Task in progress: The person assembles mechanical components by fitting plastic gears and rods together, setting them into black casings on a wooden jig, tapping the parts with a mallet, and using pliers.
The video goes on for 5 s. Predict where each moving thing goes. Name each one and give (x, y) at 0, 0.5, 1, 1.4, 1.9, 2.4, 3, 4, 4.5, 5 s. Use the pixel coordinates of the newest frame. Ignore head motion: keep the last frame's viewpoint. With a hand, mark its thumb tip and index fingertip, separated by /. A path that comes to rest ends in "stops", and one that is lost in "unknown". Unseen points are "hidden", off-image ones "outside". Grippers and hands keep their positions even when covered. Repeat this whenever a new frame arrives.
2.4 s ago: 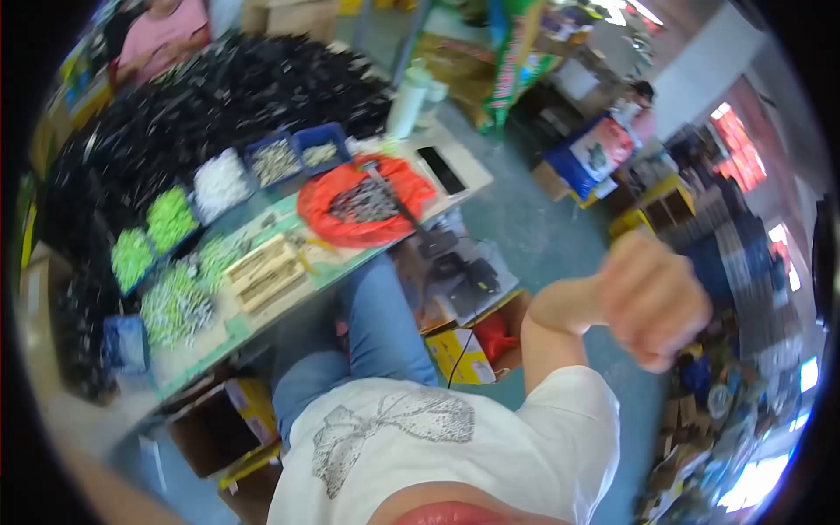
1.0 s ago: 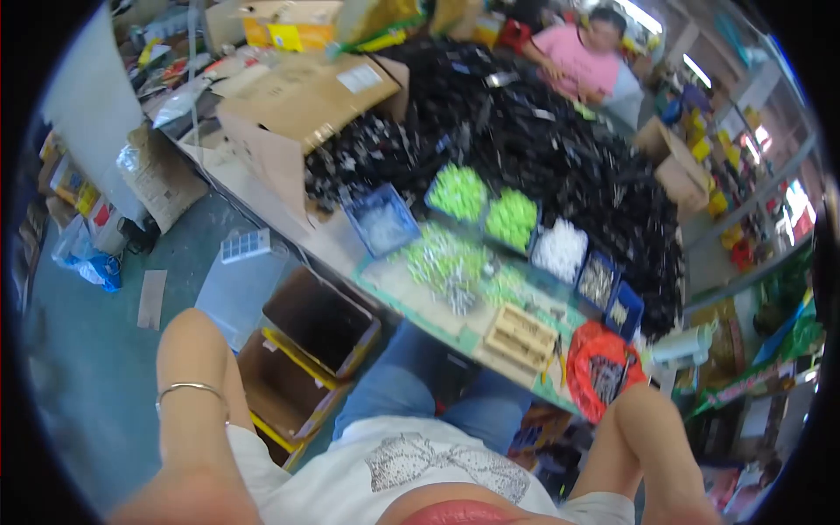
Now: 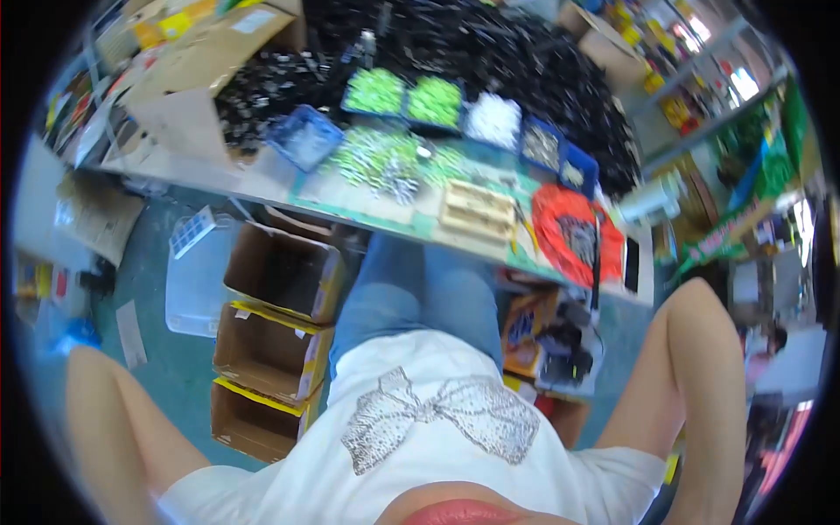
white-topped box with black devices: (567, 352) (567, 352) (567, 352) (567, 352) (567, 352) (567, 352) (567, 352) (564, 347) (561, 345) (593, 330)

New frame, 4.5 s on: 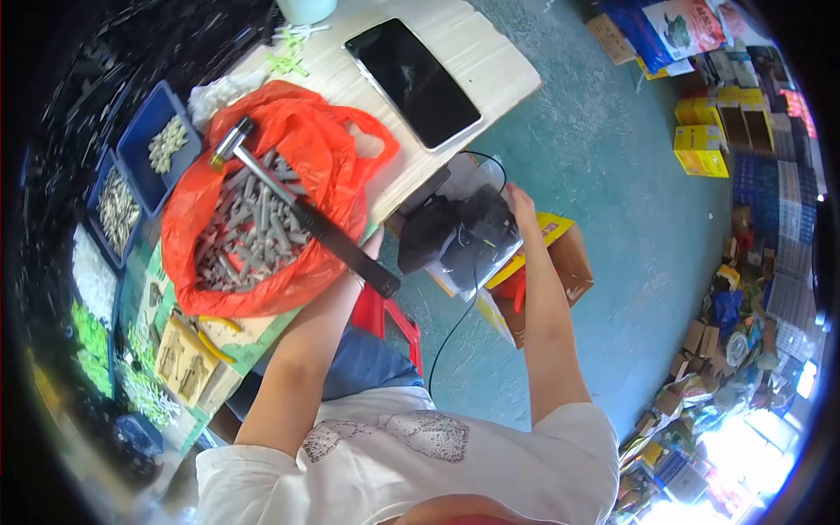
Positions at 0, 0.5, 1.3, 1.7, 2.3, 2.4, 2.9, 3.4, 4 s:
white-topped box with black devices: (461, 230) (448, 265) (356, 338) stops
left hand: (371, 224)/(366, 225) (345, 398)/(356, 392) (272, 440)/(275, 439) (181, 429)/(156, 424) (150, 454)/(135, 463) (138, 466)/(128, 475) (135, 450)/(133, 456) (122, 469)/(117, 472) (122, 437)/(110, 439)
right hand: (512, 189)/(507, 188) (402, 274)/(409, 250) (208, 402)/(197, 402) (151, 395)/(137, 388) outside outside (167, 519)/(164, 516) (52, 200)/(44, 189) unknown

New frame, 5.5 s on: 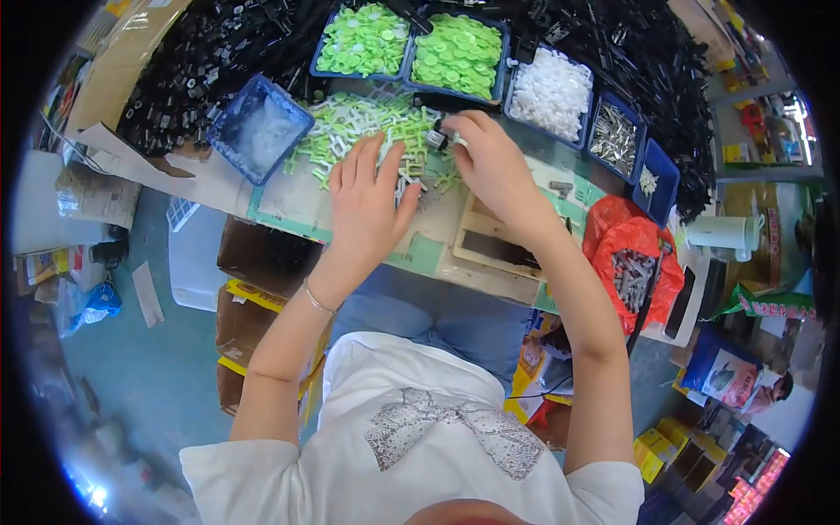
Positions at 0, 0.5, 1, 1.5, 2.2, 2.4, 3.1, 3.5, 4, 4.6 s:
small silver motor: (434, 138) (422, 166) hidden hidden hidden hidden (458, 190) (443, 163) (444, 173) (461, 163)
pile of green and white plastic forks: (367, 136) (366, 137) (367, 155) (367, 165) (374, 169) (374, 170) (379, 168) (369, 166) (372, 159) (379, 149)
left hand: (411, 189)/(403, 148) (416, 178)/(396, 133) (419, 111)/(389, 96) (420, 120)/(393, 90) (431, 117)/(413, 101) (445, 120)/(418, 102) (405, 105)/(398, 99) (417, 101)/(400, 103) (404, 104)/(401, 99) (396, 170)/(401, 143)
right hand: (459, 150)/(455, 130) (441, 172)/(433, 149) (427, 149)/(428, 142) (433, 132)/(440, 107) (427, 132)/(439, 104) (432, 139)/(437, 107) (439, 172)/(445, 137) (424, 168)/(427, 129) (431, 177)/(433, 141) (451, 173)/(461, 144)

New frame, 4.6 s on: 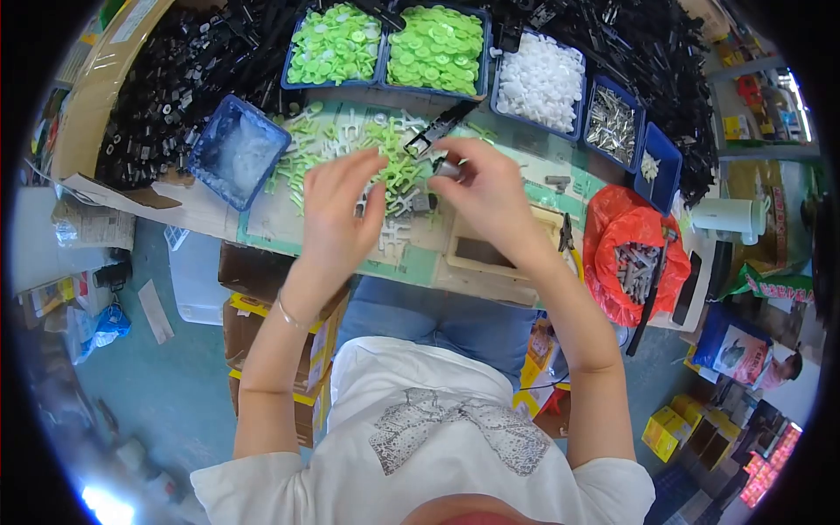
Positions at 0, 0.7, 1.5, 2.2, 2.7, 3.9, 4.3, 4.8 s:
small silver motor: (448, 168) (476, 251) stops
white plastic gear: hidden hidden hidden hidden hidden (513, 218) (504, 296) (500, 256)
thin metal rod: hidden hidden hidden hidden hidden (522, 220) (508, 298) (502, 279)
left hand: (378, 185)/(379, 157) (414, 225)/(406, 183) (457, 263)/(478, 253) (505, 177)/(512, 153) (508, 112)/(502, 107) (494, 212)/(503, 207) (485, 298)/(499, 290) (471, 287)/(484, 268)
right hand: (437, 180)/(445, 148) (481, 268)/(491, 258) (508, 271)/(515, 265) (600, 192)/(606, 183) (607, 128)/(606, 124) (526, 231)/(526, 216) (511, 302)/(499, 288) (510, 261)/(515, 257)

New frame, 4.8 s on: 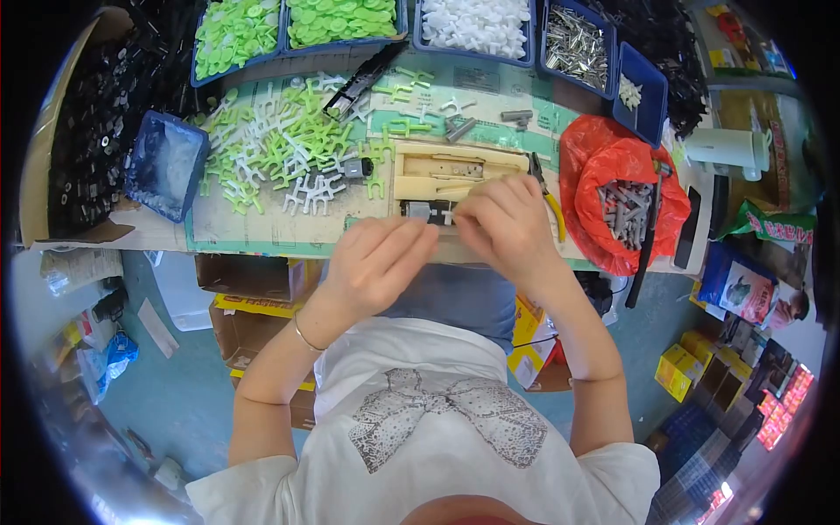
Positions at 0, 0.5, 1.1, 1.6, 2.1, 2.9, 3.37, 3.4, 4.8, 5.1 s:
green plastic gear: hidden hidden hidden hidden hidden (454, 123) (457, 153) (457, 153) (452, 220) (451, 217)
thin metal rod: (448, 247) (442, 226) (442, 214) stops
thin metal rod: hidden hidden hidden hidden hidden (468, 125) (464, 156) (464, 156) (452, 215) (451, 213)
left hand: (421, 256)/(430, 234) (437, 235)/(434, 190) (423, 240)/(437, 220) (364, 161)/(357, 143) (332, 35)/(318, 25) (430, 114)/(434, 110) (430, 155)/(442, 150) (433, 158)/(443, 152) (446, 257)/(450, 221) (431, 236)/(432, 208)
right hand: (465, 220)/(467, 215) (459, 223)/(460, 215) (459, 215)/(460, 207) (577, 69)/(583, 67) (568, 49)/(575, 53) (479, 135)/(509, 135) (473, 173)/(495, 189) (471, 173)/(493, 190) (472, 231)/(469, 217) (561, 104)/(571, 84)

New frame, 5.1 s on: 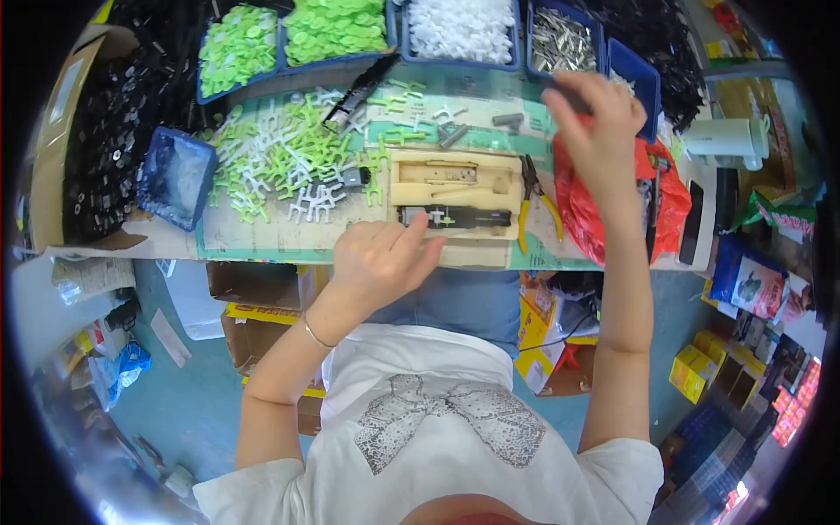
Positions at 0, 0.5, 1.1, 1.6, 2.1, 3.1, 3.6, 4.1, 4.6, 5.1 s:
green plastic gear: hidden hidden hidden (457, 182) (469, 223) (468, 227) (453, 218) stops
thin metal rod: hidden hidden (567, 48) (468, 191) (473, 224) (470, 226) (456, 217) stops
left hand: (428, 240)/(426, 212) (246, 123)/(240, 124) (324, 124)/(323, 117) (434, 175)/(441, 173) (452, 229)/(447, 204) (438, 247)/(436, 200) (424, 249)/(439, 224) (441, 257)/(456, 229) (389, 227)/(391, 207) (382, 205)/(378, 199)
right hand: (546, 104)/(555, 83) (549, 44)/(552, 49) (564, 51)/(566, 46) (474, 200)/(499, 200) (482, 209)/(492, 196) (483, 237)/(485, 233) (469, 224)/(470, 217) (479, 226)/(469, 208) (584, 181)/(586, 170) (599, 193)/(619, 178)

